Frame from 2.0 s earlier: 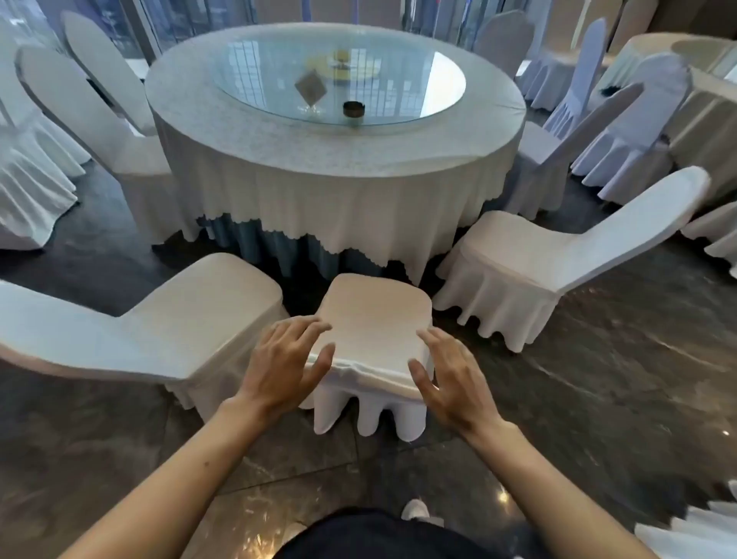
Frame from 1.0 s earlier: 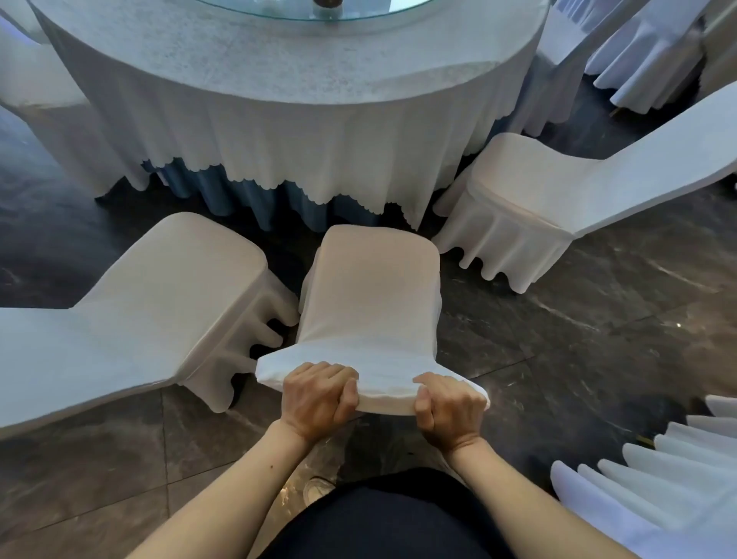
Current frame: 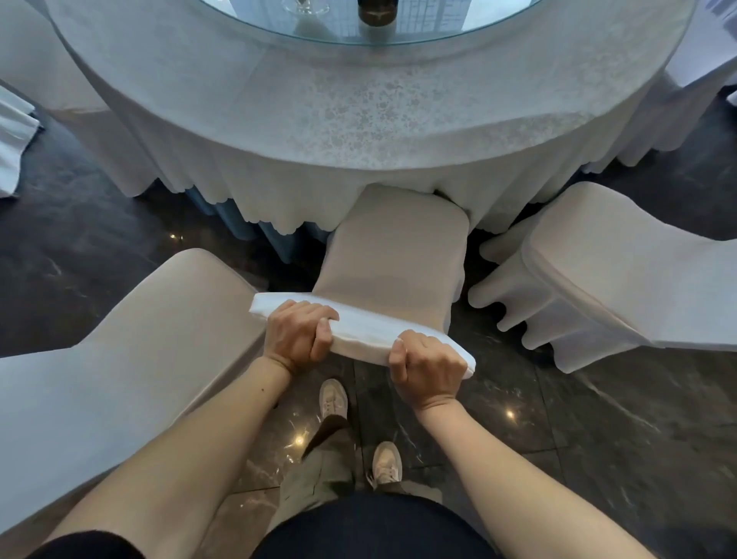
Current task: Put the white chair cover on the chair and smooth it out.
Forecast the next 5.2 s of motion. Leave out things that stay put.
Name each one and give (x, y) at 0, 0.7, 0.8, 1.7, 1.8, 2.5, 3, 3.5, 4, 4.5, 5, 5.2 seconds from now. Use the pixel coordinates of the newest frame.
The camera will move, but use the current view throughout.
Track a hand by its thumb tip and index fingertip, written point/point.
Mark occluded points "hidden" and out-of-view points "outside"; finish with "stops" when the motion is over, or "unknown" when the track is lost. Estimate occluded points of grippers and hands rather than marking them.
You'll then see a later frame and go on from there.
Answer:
white covered banquet chair: (386, 288) (388, 271) (389, 268) (401, 267) stops
white covered banquet chair: (127, 369) (127, 369) (127, 369) (127, 369) (127, 369) (127, 369) (127, 369) (134, 359) (147, 354) (188, 290) (208, 250) (214, 243)
left hand: (326, 312)/(330, 318) (328, 280)/(330, 292) (326, 280)/(330, 291) (84, 487)/(100, 440) outside/(22, 504) outside outside outside outside outside outside outside
right hand: (406, 331)/(409, 352) (400, 303)/(406, 321) (400, 303)/(406, 321) (159, 450)/(169, 395) (76, 505)/(94, 444) outside outside outside outside outside outside outside/(12, 250)

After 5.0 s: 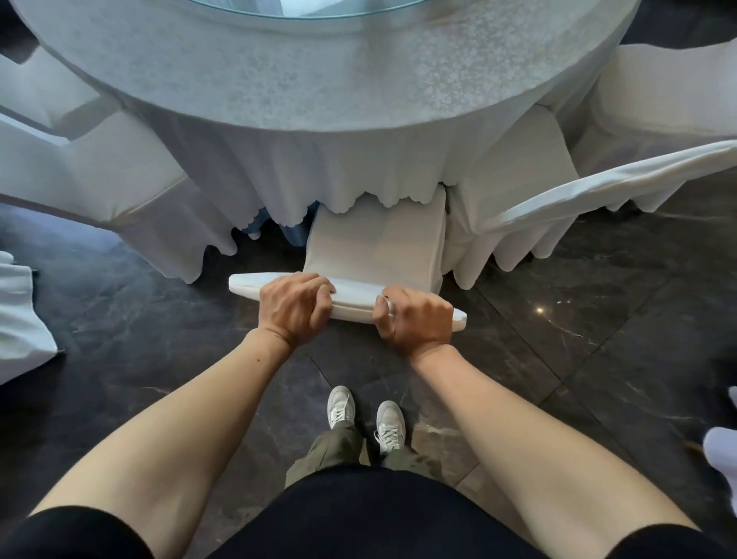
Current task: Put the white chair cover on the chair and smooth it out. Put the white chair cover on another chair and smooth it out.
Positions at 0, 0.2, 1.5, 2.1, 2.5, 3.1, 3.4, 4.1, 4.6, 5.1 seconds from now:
white covered banquet chair: (368, 259) (365, 250) (396, 240) stops
white covered banquet chair: (662, 98) (662, 98) (662, 98) (662, 98) (662, 98) (662, 98) (662, 98) (662, 98) (657, 101) (634, 99)
left hand: (324, 283)/(327, 293) (319, 257)/(320, 271) outside outside outside outside outside outside outside outside
right hand: (385, 293)/(392, 306) (380, 265)/(386, 281) outside outside outside outside outside outside outside outside

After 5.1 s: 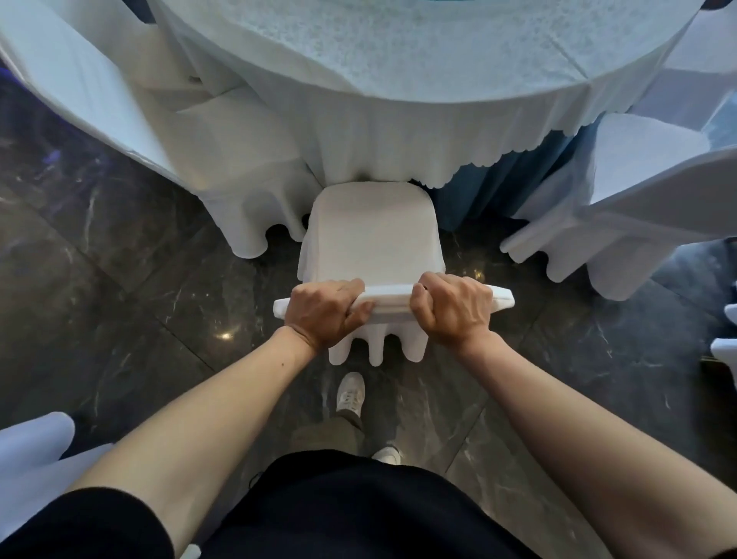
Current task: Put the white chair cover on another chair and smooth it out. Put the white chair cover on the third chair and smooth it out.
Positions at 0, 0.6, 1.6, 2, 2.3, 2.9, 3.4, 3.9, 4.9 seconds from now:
white covered banquet chair: (378, 259) (393, 217) (395, 218) (389, 224) stops
white covered banquet chair: (633, 196) (633, 196) (633, 196) (633, 196) (633, 196) (633, 196) (633, 196) (644, 185) (600, 158)
left hand: (369, 283)/(353, 289) (410, 189)/(389, 205) (417, 208)/(414, 196) (578, 201)/(580, 180) outside outside outside outside outside
right hand: (422, 277)/(435, 295) (461, 183)/(469, 203) (466, 199)/(475, 188) (637, 199)/(652, 183) outside outside outside outside outside

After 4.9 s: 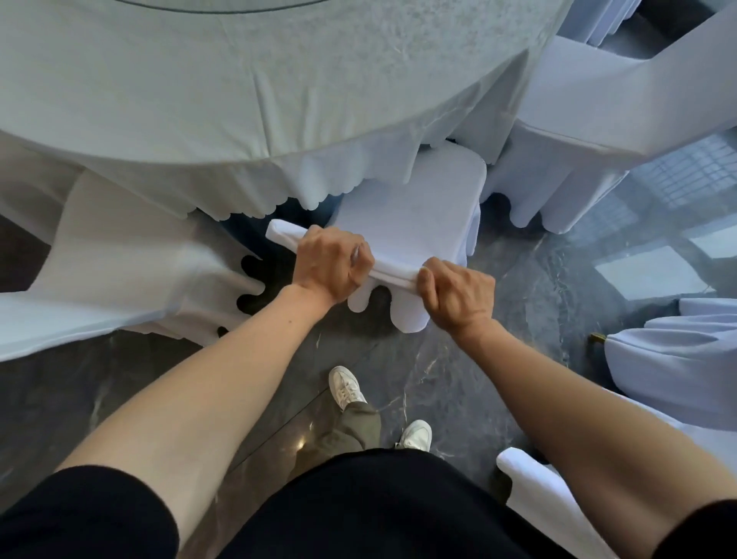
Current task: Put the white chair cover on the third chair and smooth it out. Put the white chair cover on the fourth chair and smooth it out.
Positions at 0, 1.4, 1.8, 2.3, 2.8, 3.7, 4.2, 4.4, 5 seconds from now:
white covered banquet chair: (397, 231) (483, 176) stops
white covered banquet chair: (605, 115) (605, 115) (605, 115) (605, 115) (605, 115) (607, 112) (567, 93) (549, 83) (527, 89)
left hand: (359, 240)/(347, 262) (691, 132)/(654, 132) outside outside outside outside outside outside outside
right hand: (426, 264)/(436, 282) outside/(732, 116) outside outside outside outside outside outside outside

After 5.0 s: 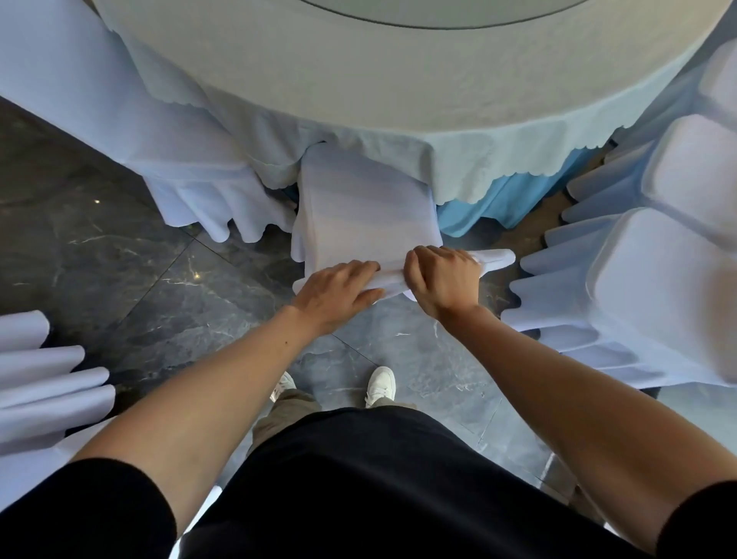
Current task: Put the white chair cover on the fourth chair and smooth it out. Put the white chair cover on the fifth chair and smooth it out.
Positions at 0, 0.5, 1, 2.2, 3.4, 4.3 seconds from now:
white covered banquet chair: (167, 144) (167, 144) (167, 144) (167, 144) (146, 102) (126, 172)
white covered banquet chair: (374, 236) (358, 243) stops
left hand: (380, 287)/(372, 269) (233, 243)/(237, 225) outside outside outside outside
right hand: (416, 254)/(423, 275) (263, 220)/(272, 200) outside outside outside outside

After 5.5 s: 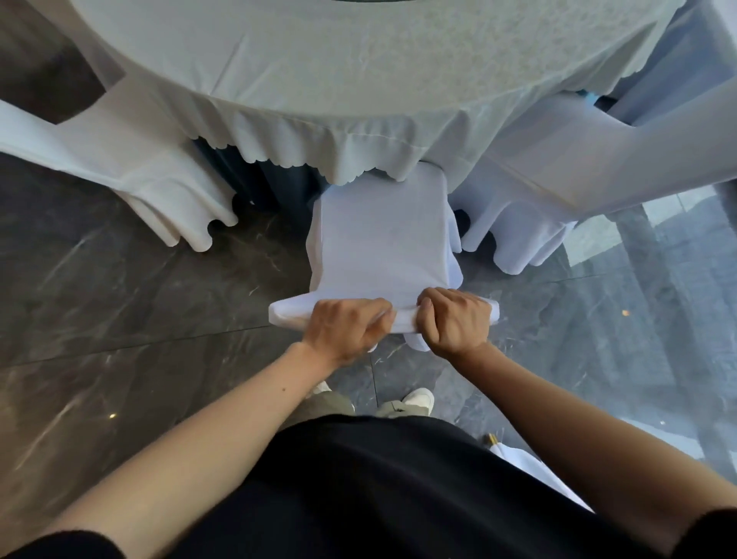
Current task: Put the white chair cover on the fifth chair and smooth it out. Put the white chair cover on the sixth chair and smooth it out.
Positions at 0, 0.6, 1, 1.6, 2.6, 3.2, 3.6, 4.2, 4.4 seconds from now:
white covered banquet chair: (382, 265) (368, 231) stops
white covered banquet chair: (576, 167) (576, 167) (576, 167) (576, 167) (576, 167) (576, 167) (576, 167) (581, 168) (588, 176)
left hand: (385, 299)/(377, 309) (354, 216)/(349, 230) (357, 219)/(350, 234) (426, 220)/(426, 210) outside outside outside outside outside
right hand: (429, 292)/(431, 308) (405, 216)/(409, 234) (403, 214)/(409, 237) (467, 222)/(475, 206) outside outside outside outside outside

